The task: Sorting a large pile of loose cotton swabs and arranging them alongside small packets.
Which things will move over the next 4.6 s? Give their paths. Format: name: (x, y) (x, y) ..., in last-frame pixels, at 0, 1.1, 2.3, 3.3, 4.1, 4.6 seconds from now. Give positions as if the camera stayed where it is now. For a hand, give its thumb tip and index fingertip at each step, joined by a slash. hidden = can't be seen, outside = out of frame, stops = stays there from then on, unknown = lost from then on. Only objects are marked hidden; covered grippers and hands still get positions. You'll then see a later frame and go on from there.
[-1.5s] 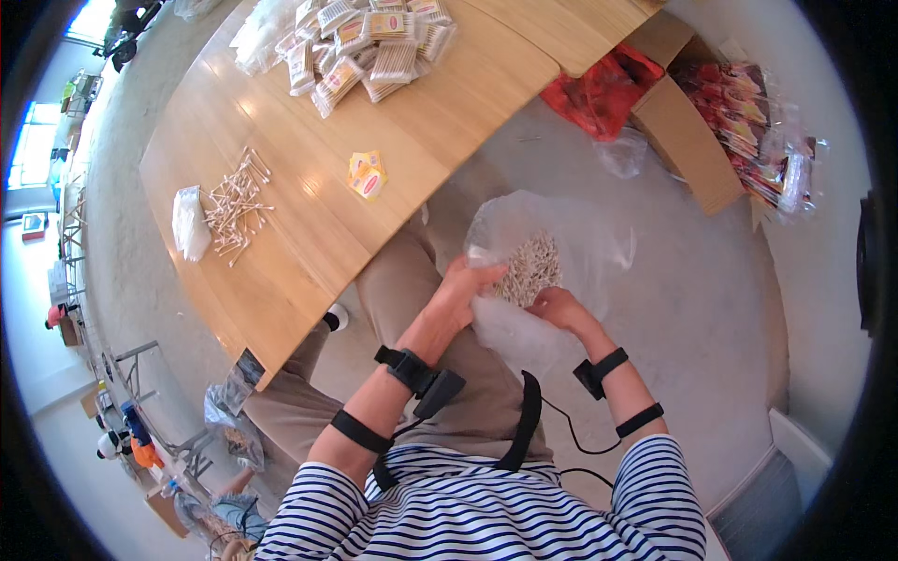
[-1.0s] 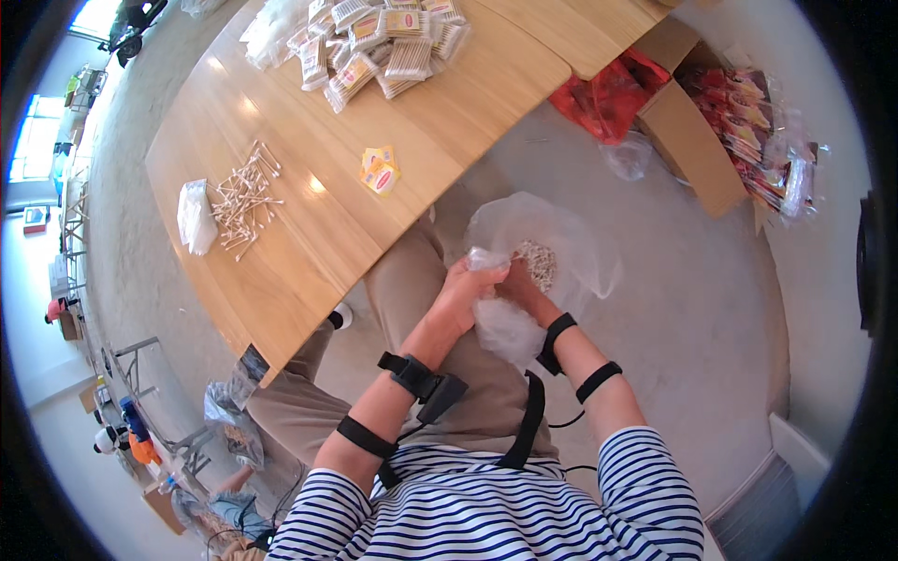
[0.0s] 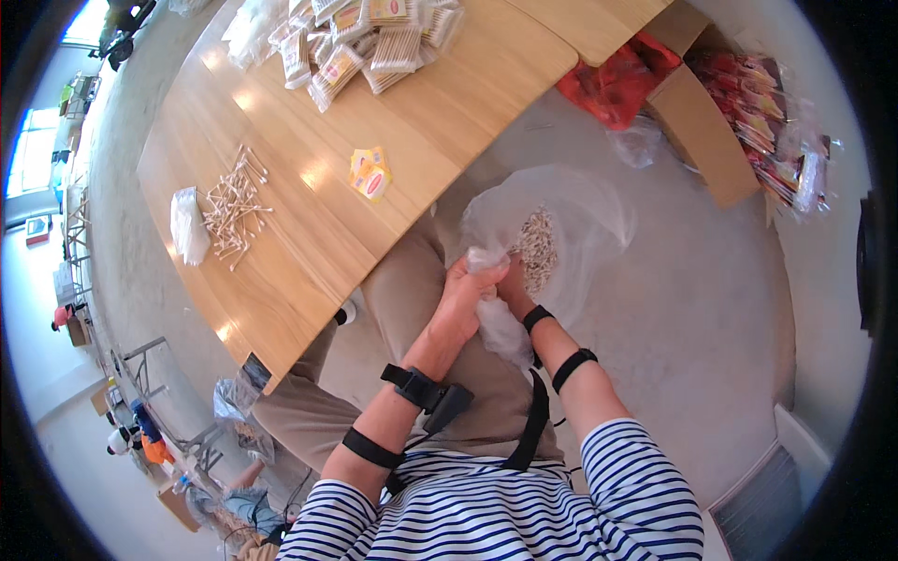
large clear plastic bag: (536, 252) (538, 253) (537, 254) (528, 265) (548, 248) (549, 274)
handful of cotton swabs: hidden (514, 238) (544, 228) (578, 247) (324, 92) (218, 174)
left hand: (503, 272)/(501, 257) (488, 242)/(487, 233) (481, 232)/(481, 220) (483, 230)/(485, 223) (514, 233)/(518, 216) (528, 222)/(530, 212)
right hand: (477, 265)/(496, 240) (499, 276)/(530, 233) (535, 268)/(580, 225) (566, 302)/(614, 249) (351, 195)/(433, 35) (228, 185)/(210, 119)

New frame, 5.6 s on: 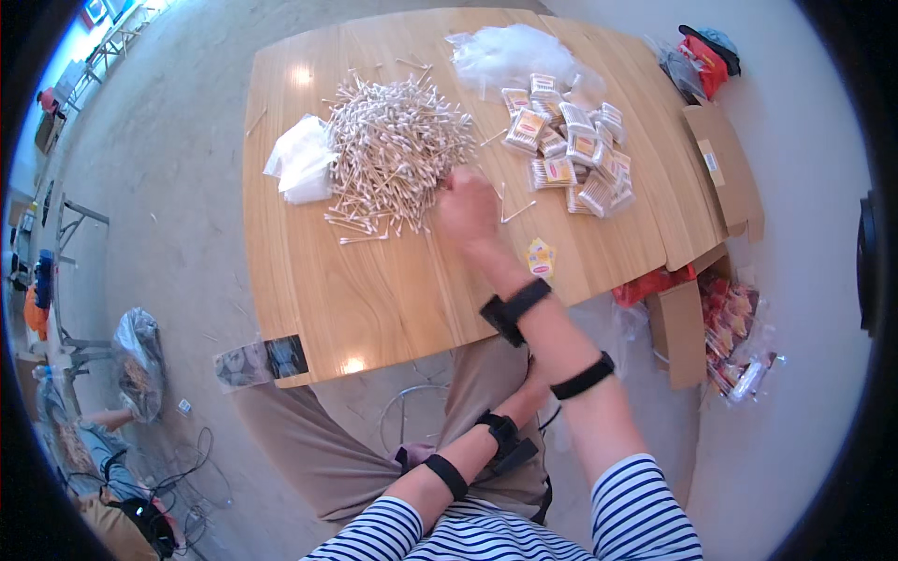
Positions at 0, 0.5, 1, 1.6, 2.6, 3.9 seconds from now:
large clear plastic bag: (564, 418) (571, 400) (577, 367) (582, 362) (574, 364) (574, 380)
handful of cotton swabs: hidden hidden hidden hidden (509, 385) (571, 366)
left hand: (543, 365)/(550, 359) (561, 347)/(562, 341) (552, 353)/(550, 350) (556, 363)/(555, 352) (550, 354)/(549, 342) (550, 337)/(548, 325)
right hand: (448, 188)/(449, 185) (519, 208)/(524, 197) (522, 374)/(530, 355) (496, 353)/(498, 341) (492, 376)/(508, 366) (577, 397)/(595, 361)

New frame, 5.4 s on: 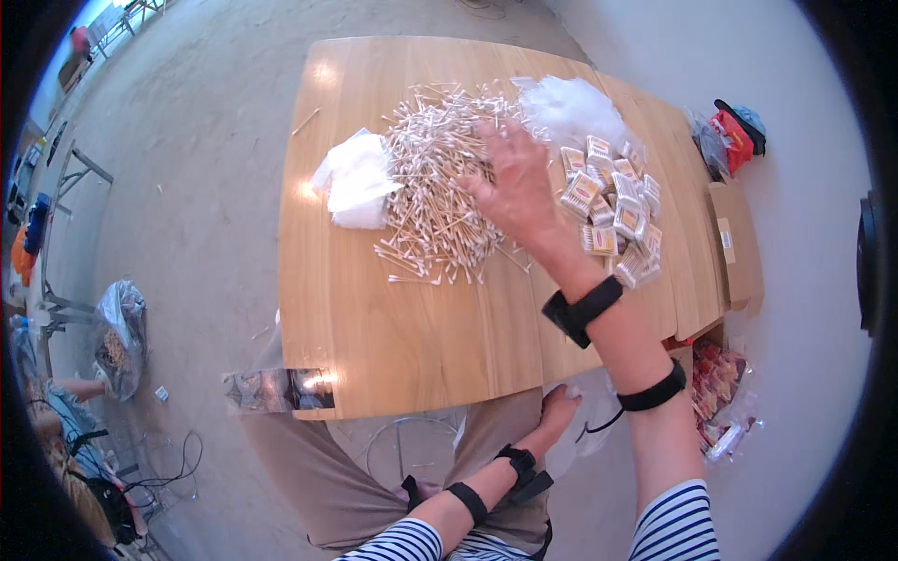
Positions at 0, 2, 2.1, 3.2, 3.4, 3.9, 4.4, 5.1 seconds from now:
large clear plastic bag: (589, 421) (570, 416) (572, 417) (574, 413) (583, 403) stops
handful of cotton swabs: (460, 151) (475, 162) stops
handful of cotton swabs: hidden (490, 419) (491, 421) hidden hidden (575, 374) (568, 384) (601, 392)
left hand: (580, 397)/(566, 387) (561, 398)/(561, 388) (563, 399)/(563, 389) (580, 433)/(588, 421) (603, 431)/(614, 410) (579, 425)/(582, 385) (556, 400)/(548, 365) (554, 409)/(552, 381)
right hand: (461, 183)/(486, 123) (460, 423)/(465, 411) (457, 423)/(462, 411) (470, 409)/(481, 401) (509, 380)/(519, 374) (555, 365)/(564, 362) (582, 376)/(600, 372) (615, 386)/(624, 375)

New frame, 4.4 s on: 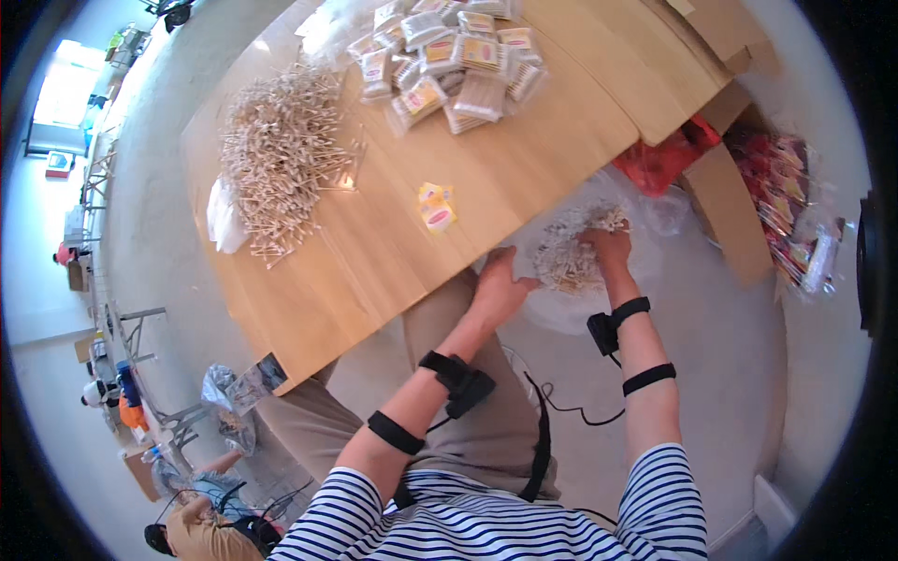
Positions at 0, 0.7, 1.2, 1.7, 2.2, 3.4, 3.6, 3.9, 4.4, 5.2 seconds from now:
large clear plastic bag: (582, 255) (582, 255) (582, 255) (582, 255) (582, 255) (582, 255) (582, 255) (566, 262) (558, 251) (451, 353)
handful of cotton swabs: (582, 248) (605, 247) (649, 242) outside (294, 84) (280, 124) stops
left hand: (534, 285)/(511, 247) (512, 302)/(501, 268) (484, 336)/(483, 317) (483, 334)/(485, 322) (486, 340)/(489, 327) (476, 339)/(477, 326) (471, 338)/(473, 323) (402, 287)/(385, 250) (372, 287)/(351, 251) (376, 264)/(343, 224)
right hand: (582, 235)/(608, 220) (605, 238)/(614, 218) (653, 229)/(656, 212) outside (253, 74)/(275, 41) (257, 135)/(254, 116) (436, 160)/(448, 150) (551, 326)/(569, 313) (514, 237)/(524, 234) (552, 230)/(552, 229)

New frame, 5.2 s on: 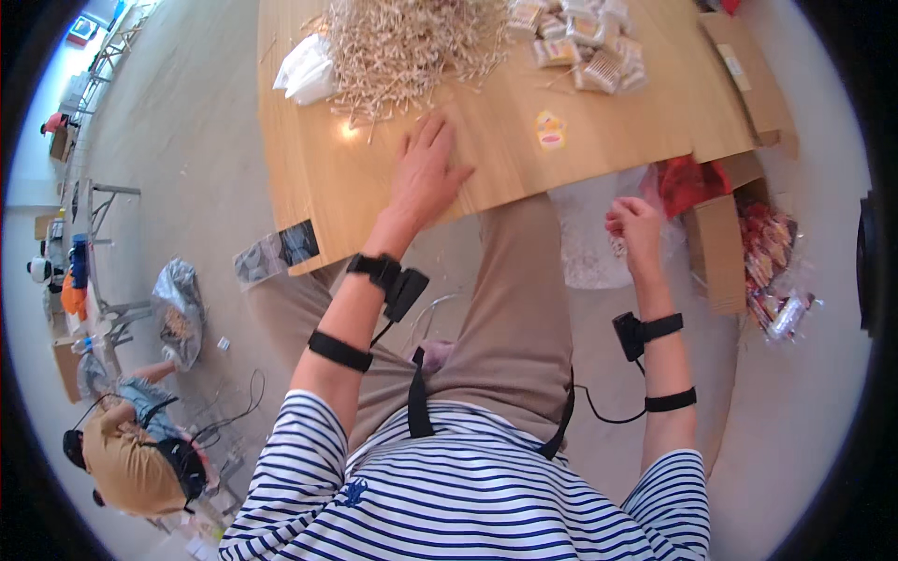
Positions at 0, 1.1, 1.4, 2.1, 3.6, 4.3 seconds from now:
left hand: (473, 166)/(457, 119) (445, 261)/(435, 200) (440, 263)/(430, 200) (439, 265)/(432, 202) (420, 192)/(397, 146) (407, 208)/(384, 164)
right hand: (616, 202)/(613, 203) (572, 99)/(569, 89) (504, 106)/(503, 104) (616, 83)/(620, 84) (465, 138)/(466, 132) (540, 128)/(551, 116)

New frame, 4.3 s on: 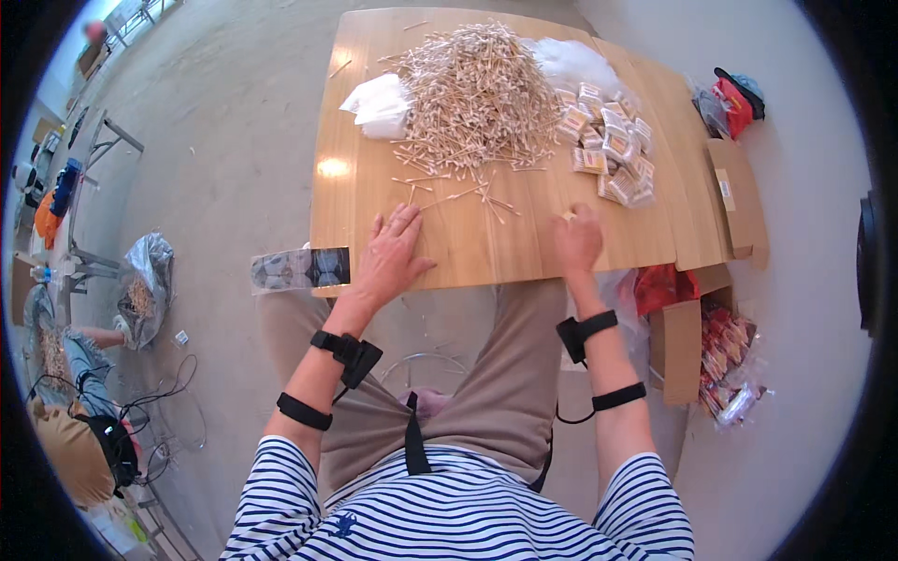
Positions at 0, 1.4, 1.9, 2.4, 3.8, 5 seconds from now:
wooden cotton swab: (439, 203) (423, 224) (426, 243) (432, 247) hidden hidden
wooden cotton swab: (414, 185) (414, 185) (414, 185) (414, 185) (433, 224) hidden
left hand: (429, 262)/(419, 217) (402, 229)/(400, 228) (414, 259)/(413, 248) (458, 299)/(430, 231) unknown
right hand: (557, 219)/(568, 211) (474, 240)/(476, 237) (446, 247)/(447, 242) (433, 198)/(435, 193) (455, 228)/(449, 221) (500, 198)/(499, 193)

